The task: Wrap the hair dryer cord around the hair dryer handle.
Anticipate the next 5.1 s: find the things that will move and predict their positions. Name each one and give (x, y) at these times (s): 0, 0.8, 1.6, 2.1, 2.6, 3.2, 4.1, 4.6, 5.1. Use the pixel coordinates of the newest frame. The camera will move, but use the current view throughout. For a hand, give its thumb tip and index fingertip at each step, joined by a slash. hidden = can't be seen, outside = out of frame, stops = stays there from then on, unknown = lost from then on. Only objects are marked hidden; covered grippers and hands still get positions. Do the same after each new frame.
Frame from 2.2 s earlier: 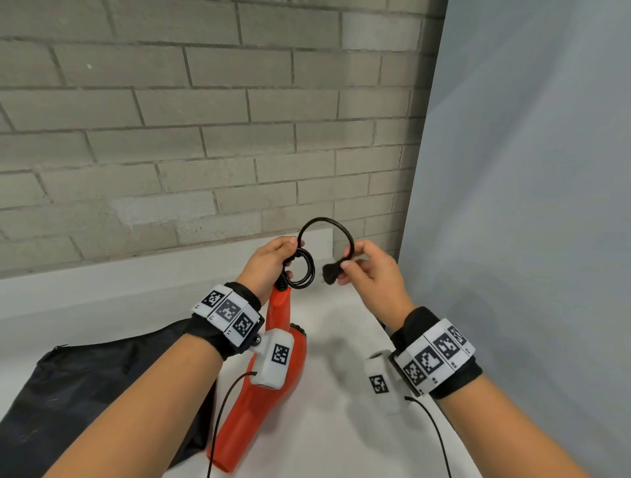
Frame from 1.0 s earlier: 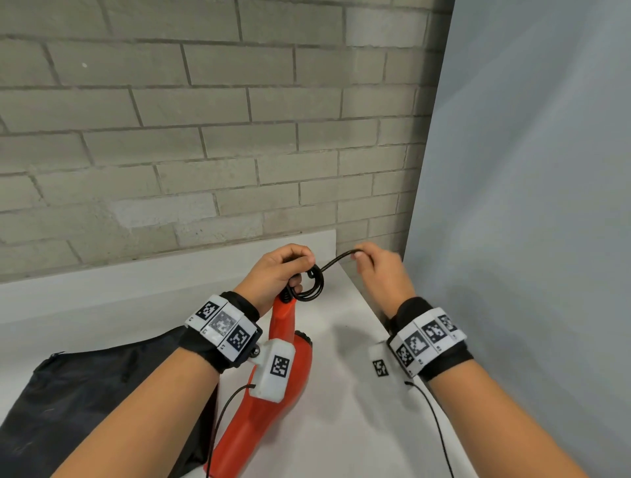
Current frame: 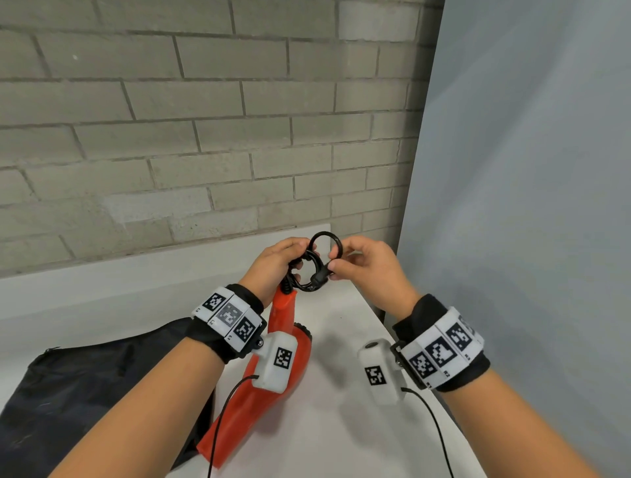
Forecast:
left hand: (303, 244)/(316, 246) (309, 244)/(317, 251) (318, 254)/(324, 251) (298, 239)/(309, 241) (309, 237)/(325, 245) (315, 243)/(317, 236) (311, 245)/(314, 237) (317, 255)/(321, 240) (328, 259)/(329, 247)
right hand: (328, 264)/(330, 260) (303, 279)/(303, 262) (326, 243)/(321, 240) (306, 281)/(296, 241) (314, 275)/(313, 253) (309, 268)/(315, 247) (310, 261)/(307, 234) (304, 264)/(320, 245) (316, 279)/(324, 252)

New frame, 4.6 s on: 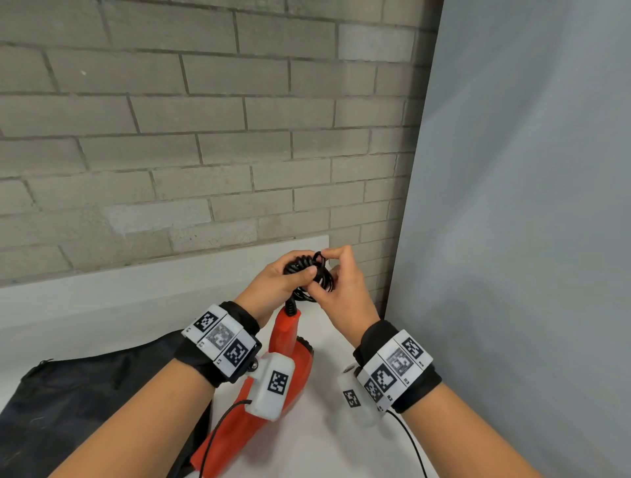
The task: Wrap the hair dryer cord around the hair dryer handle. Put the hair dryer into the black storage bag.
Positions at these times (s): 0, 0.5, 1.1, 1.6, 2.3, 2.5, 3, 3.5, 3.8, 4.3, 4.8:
red hair dryer: (274, 384) (276, 386) (272, 398) (319, 362) (350, 360) (351, 361) (349, 361) (359, 355) stops
black hair dryer cord: (310, 275) (311, 279) (326, 295) (326, 311) (268, 394) (271, 398) (264, 402) stops
black storage bag: (84, 404) (84, 404) (84, 404) (84, 404) (84, 404) (84, 404) (84, 404) (93, 391) (90, 396) (106, 386) (121, 411)
left hand: (317, 267)/(322, 253) (328, 271)/(329, 259) (343, 297)/(346, 276) (316, 290)/(320, 283) (265, 375)/(263, 374) (267, 378)/(263, 375) (242, 387)/(238, 374) (95, 380)/(87, 347) (88, 392)/(92, 335) (139, 340)/(134, 346) (163, 316)/(179, 333)
right hand: (305, 276)/(321, 258) (316, 291)/(325, 265) (277, 384)/(280, 356) (314, 376)/(323, 342) (351, 390)/(341, 349) (350, 391)/(344, 347) (317, 384)/(317, 348) (182, 383)/(188, 367) (194, 398)/(204, 386) (207, 354)/(196, 303) (255, 336)/(236, 338)

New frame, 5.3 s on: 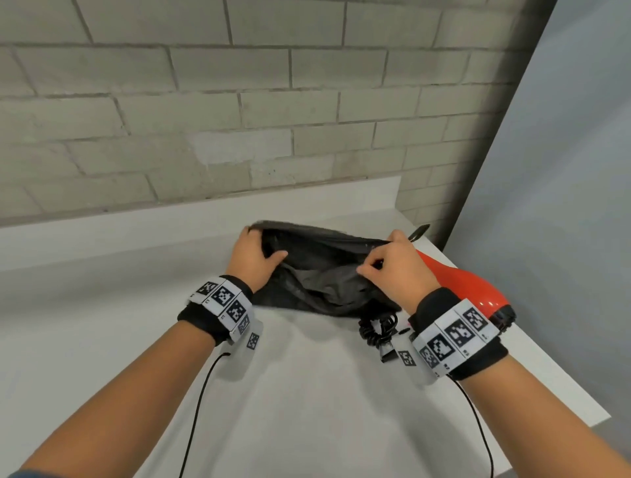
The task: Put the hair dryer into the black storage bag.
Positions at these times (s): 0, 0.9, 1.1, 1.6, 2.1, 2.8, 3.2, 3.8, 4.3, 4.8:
red hair dryer: (463, 290) (463, 290) (463, 290) (455, 289) (484, 215) (466, 197) (416, 218) (381, 236) (377, 236) (388, 256)
black hair dryer cord: (379, 331) (379, 331) (379, 331) (379, 331) (408, 302) (386, 297) (386, 303) hidden hidden hidden
black storage bag: (320, 271) (342, 296) (352, 282) (340, 272) (341, 279) (377, 320) (359, 288) (358, 275) (372, 276) (409, 272)
left hand: (283, 249)/(268, 230) (284, 321)/(304, 271) (310, 305)/(291, 239) (313, 291)/(296, 250) (308, 292)/(296, 250) (330, 311)/(348, 275) (320, 276)/(324, 229) (286, 235)/(307, 217) (308, 220)/(316, 207) (408, 221)/(405, 215)
right hand: (360, 262)/(363, 266) (397, 275)/(392, 252) (411, 276)/(409, 249) (422, 309)/(431, 296) (442, 235)/(456, 220) (408, 246)/(429, 220) (407, 277)/(397, 256) (403, 289)/(382, 275) (405, 290)/(381, 278) (398, 289)/(369, 274)

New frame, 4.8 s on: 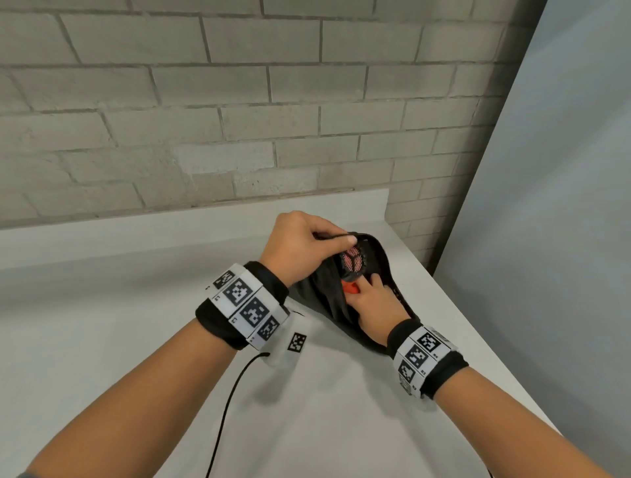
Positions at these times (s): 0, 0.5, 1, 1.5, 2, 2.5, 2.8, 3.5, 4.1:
red hair dryer: (352, 271) (360, 268) (303, 235) (296, 249) (311, 252) hidden hidden hidden hidden
black storage bag: (335, 291) (337, 288) (338, 260) (329, 283) (327, 289) (344, 288) (343, 291) (324, 305) (324, 300)
left hand: (353, 238)/(352, 232) (339, 293)/(348, 216) (293, 275)/(287, 207) (295, 291)/(284, 234) (273, 267)/(276, 259) (267, 281)/(276, 276) (264, 288)/(261, 287) (258, 275)/(271, 274) (239, 264)/(260, 266)
right hand: (359, 305)/(332, 288) (353, 311)/(334, 278) (422, 241)/(420, 242) (416, 249)/(412, 243) (403, 264)/(393, 235) (262, 276)/(264, 265) (262, 290)/(250, 277) (276, 267)/(275, 273) (440, 269)/(433, 257)

